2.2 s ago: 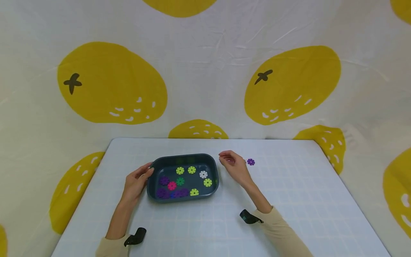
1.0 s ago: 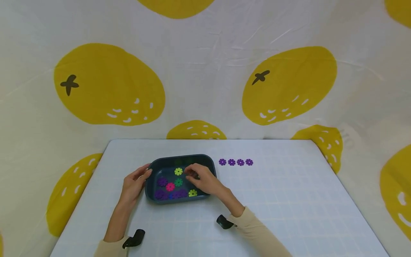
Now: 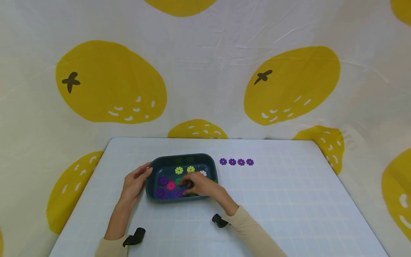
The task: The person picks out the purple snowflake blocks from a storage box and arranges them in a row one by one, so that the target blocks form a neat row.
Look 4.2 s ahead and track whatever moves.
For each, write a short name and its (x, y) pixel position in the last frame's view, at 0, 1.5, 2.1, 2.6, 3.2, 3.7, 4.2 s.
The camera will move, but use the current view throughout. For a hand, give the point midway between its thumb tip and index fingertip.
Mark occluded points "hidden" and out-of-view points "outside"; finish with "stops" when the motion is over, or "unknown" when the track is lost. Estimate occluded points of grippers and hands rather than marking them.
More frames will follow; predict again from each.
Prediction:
purple snowflake block: (184, 192) (185, 177) (191, 162) (203, 157) (219, 158) (234, 156) (248, 158)
right hand: (179, 193) (181, 178) (191, 163) (205, 157) (220, 157) (237, 157) (250, 158)

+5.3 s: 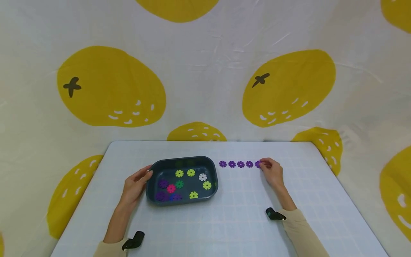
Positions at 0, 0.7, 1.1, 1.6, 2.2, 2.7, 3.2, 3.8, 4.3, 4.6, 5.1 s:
right hand: (262, 163) (261, 163) (261, 160) (248, 158) (223, 162) (207, 167) (191, 176) (176, 187) (174, 198) stops

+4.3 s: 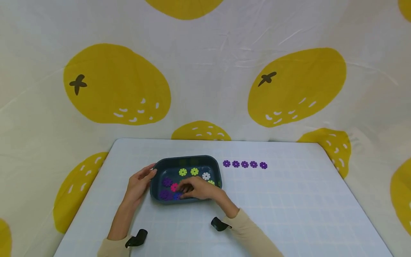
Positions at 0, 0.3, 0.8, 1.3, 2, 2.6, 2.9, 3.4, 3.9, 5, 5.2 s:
purple snowflake block: (181, 196) (181, 195) (181, 195) (181, 191) (186, 176) (202, 168) (207, 167) (223, 165) (238, 161) (268, 159) (270, 160)
right hand: (177, 197) (179, 197) (180, 199) (178, 192) (183, 177) (201, 169) (208, 167) (223, 163) (239, 162) (270, 158) (273, 160)

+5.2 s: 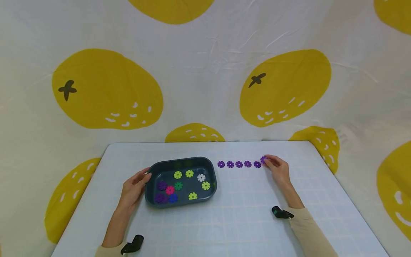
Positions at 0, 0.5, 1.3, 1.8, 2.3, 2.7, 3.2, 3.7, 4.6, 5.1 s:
right hand: (266, 159) (267, 160) (264, 158) (246, 156) (225, 156) (209, 159) (188, 168) (171, 180) (159, 197) (160, 201)

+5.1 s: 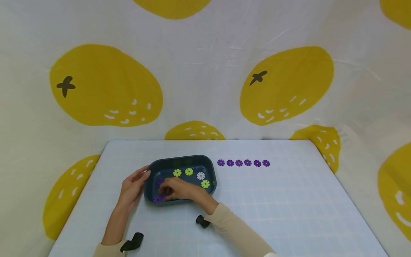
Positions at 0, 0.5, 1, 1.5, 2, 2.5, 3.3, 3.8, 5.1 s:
purple snowflake block: (158, 198) (157, 198) (163, 187) (176, 180) (190, 173) (206, 166) (235, 160) (253, 158) (275, 163)
right hand: (159, 199) (158, 200) (162, 192) (174, 184) (190, 173) (207, 167) (236, 159) (253, 159) (278, 161)

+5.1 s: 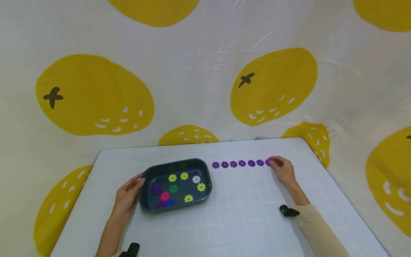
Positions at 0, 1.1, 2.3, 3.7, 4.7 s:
right hand: (271, 160) (266, 157) (231, 157) (180, 171) (155, 183)

